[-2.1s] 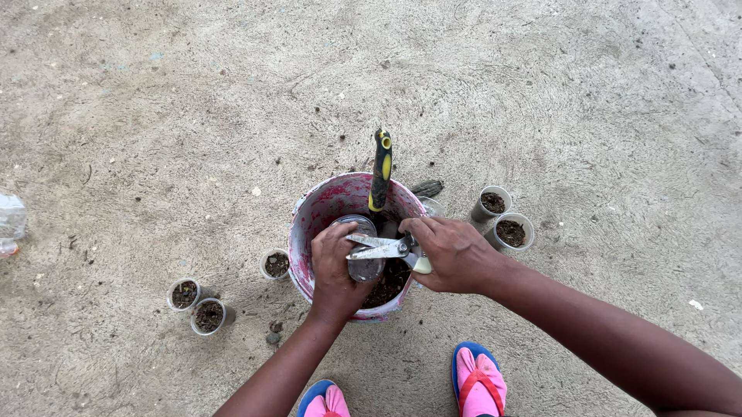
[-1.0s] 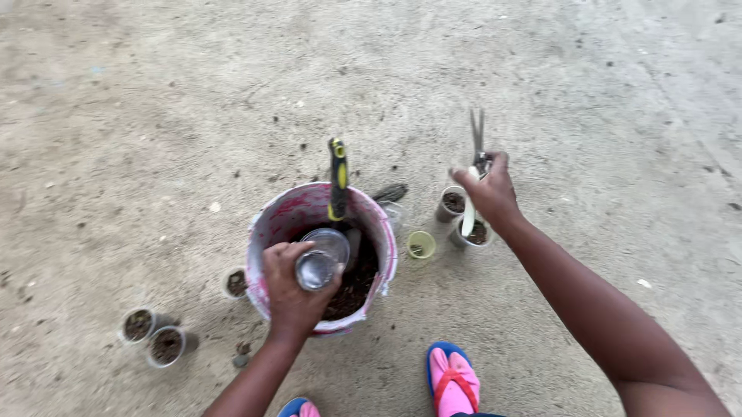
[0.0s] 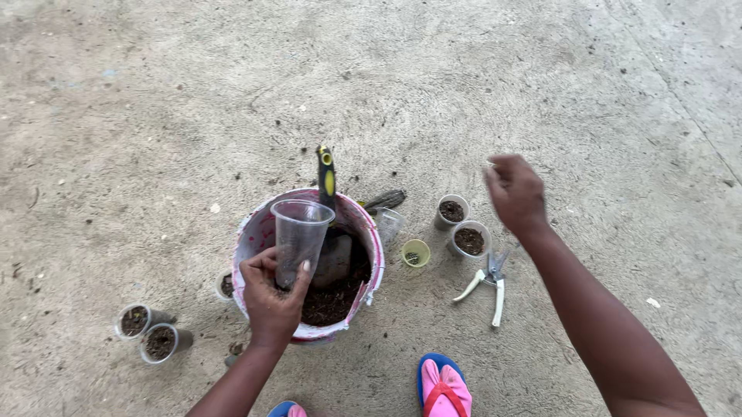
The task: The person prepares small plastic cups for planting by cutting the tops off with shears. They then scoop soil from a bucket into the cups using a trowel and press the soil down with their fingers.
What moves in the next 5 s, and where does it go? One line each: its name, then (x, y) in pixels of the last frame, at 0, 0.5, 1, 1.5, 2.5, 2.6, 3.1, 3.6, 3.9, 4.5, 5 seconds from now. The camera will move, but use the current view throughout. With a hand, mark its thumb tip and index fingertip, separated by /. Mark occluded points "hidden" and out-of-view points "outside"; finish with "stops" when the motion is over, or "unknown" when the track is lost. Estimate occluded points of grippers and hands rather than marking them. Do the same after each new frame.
clear plastic cup: (299, 241) (237, 239) (258, 255) (258, 256) (265, 245) (273, 242) (285, 245) (281, 249) (276, 243) (266, 244) (265, 247)
trowel with black and yellow handle: (329, 217) (332, 221) (337, 221) (363, 249) (399, 220) (414, 202) (386, 176) (371, 176) (391, 190) (352, 214) (351, 238)
left hand: (305, 266)/(275, 260) (261, 265)/(216, 240) (281, 265)/(239, 246) (277, 263)/(239, 247) (287, 267)/(247, 248) (291, 266)/(248, 244) (306, 267)/(259, 243) (301, 268)/(256, 240) (298, 267)/(251, 238) (294, 263)/(247, 238) (290, 266)/(244, 239)
right hand: (487, 174)/(493, 166) (336, 234)/(311, 229) (327, 235)/(322, 224) (363, 261)/(346, 257) (401, 232)/(391, 222) (418, 215)/(408, 204) (390, 189)/(380, 173) (373, 183)/(353, 170) (401, 201)/(376, 187) (331, 230)/(338, 220) (331, 255)/(337, 251)

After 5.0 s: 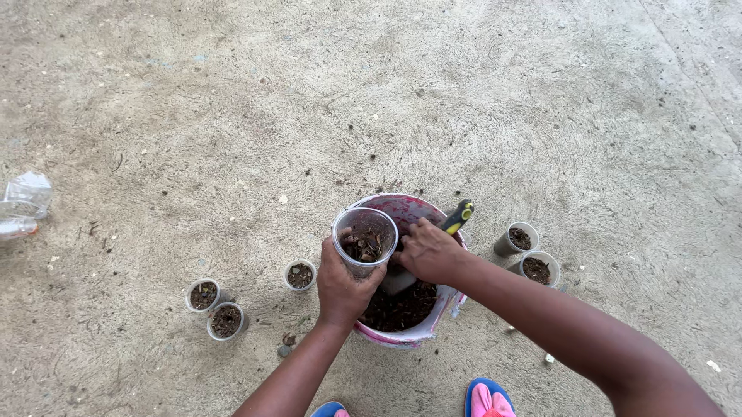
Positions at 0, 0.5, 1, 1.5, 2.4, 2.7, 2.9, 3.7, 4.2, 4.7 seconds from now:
clear plastic cup: (364, 241) (359, 238) (361, 239) (380, 246) (373, 247) (373, 248) (371, 248) (363, 245) (363, 246) (369, 249)
trowel with black and yellow handle: (427, 246) (441, 245) (495, 219) (520, 187) (451, 231) (430, 230) (429, 248) (452, 256) (504, 230) (508, 201)
right hand: (408, 259)/(411, 256) (435, 252)/(434, 251) (495, 231)/(490, 222) (526, 198)/(519, 183) (455, 240)/(446, 233) (401, 254)/(406, 242) (421, 266)/(423, 258) (445, 266)/(448, 258) (510, 238)/(501, 228) (509, 211)/(503, 195)

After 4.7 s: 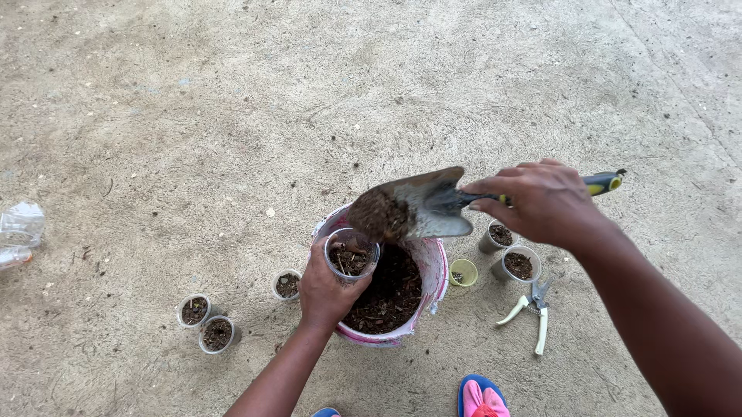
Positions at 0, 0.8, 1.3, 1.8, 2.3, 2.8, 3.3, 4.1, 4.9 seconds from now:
trowel with black and yellow handle: (478, 199) (474, 205) (404, 258) (424, 258) (446, 251) (493, 201) (469, 199) (411, 235) (411, 235)
right hand: (478, 209)/(473, 194) (476, 216)/(464, 205) (397, 280)/(394, 271) (419, 258)/(434, 266) (446, 261)/(446, 254) (493, 214)/(488, 202) (461, 212)/(457, 200) (377, 236)/(369, 219) (341, 244)/(339, 233)

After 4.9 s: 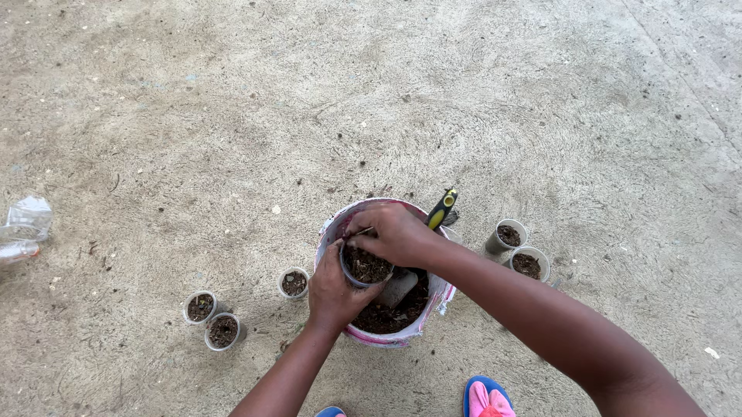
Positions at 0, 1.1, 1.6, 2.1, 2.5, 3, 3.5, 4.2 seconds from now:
clear plastic cup: (366, 262) (369, 261) (368, 262) (377, 277) (372, 272) (373, 273) (370, 273) (377, 275)
left hand: (385, 282)/(344, 243) (386, 289)/(347, 241) (383, 288)/(349, 243) (398, 298)/(370, 250) (394, 290)/(364, 247) (393, 294)/(367, 247) (389, 291)/(360, 249) (394, 297)/(367, 248)
right hand: (349, 245)/(347, 234) (362, 258)/(374, 242) (364, 245)/(373, 244) (362, 255)/(363, 255) (361, 258)/(365, 248) (358, 274)/(370, 247) (361, 261)/(375, 248) (366, 258)/(369, 254)

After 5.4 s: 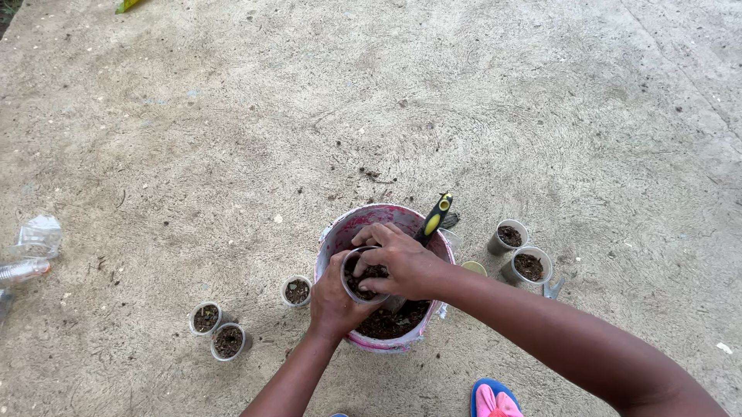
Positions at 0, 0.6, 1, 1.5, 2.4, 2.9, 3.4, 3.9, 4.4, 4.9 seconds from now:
clear plastic cup: (366, 276) (368, 277) (369, 274) (366, 273) (368, 279) (378, 287) (372, 279) (376, 283) (376, 281) (367, 283)
left hand: (389, 295)/(352, 252) (390, 297)/(354, 255) (391, 290)/(351, 252) (385, 294)/(349, 252) (389, 297)/(353, 254) (390, 300)/(368, 261) (383, 290)/(360, 254) stops
right hand: (364, 291)/(363, 277) (358, 291)/(357, 276) (365, 265)/(370, 259) (367, 265)/(373, 248) (357, 283)/(374, 253) (358, 274)/(365, 261) (365, 261)/(370, 252) (358, 265)/(368, 253) (379, 299)/(367, 250) (369, 306)/(364, 295)

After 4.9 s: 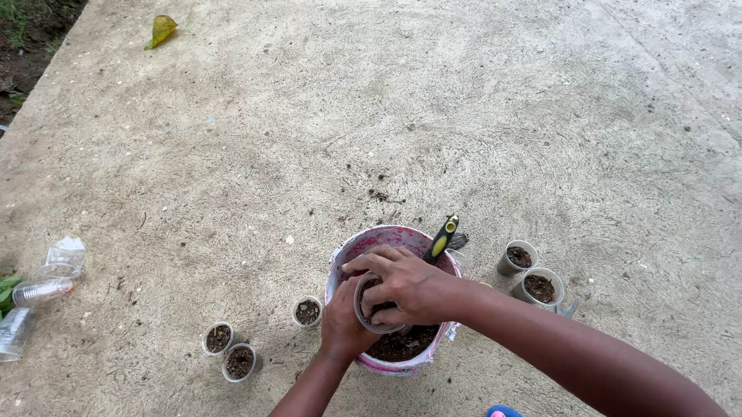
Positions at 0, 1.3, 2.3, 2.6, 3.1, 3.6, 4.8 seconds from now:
clear plastic cup: (378, 303) (372, 286) (423, 306) (421, 308) (423, 321) (428, 321) (432, 323)
left hand: (398, 315)/(373, 277) (395, 305)/(361, 269) (446, 345)/(417, 287) (444, 345)/(417, 291) (452, 355)/(422, 293) (449, 344)/(426, 293) (454, 353)/(426, 293)
right hand: (379, 326)/(375, 314) (391, 248)/(389, 230) (428, 289)/(421, 281) (420, 294)/(423, 286) (412, 324)/(427, 296) (412, 312)/(424, 285) (419, 321)/(429, 284)

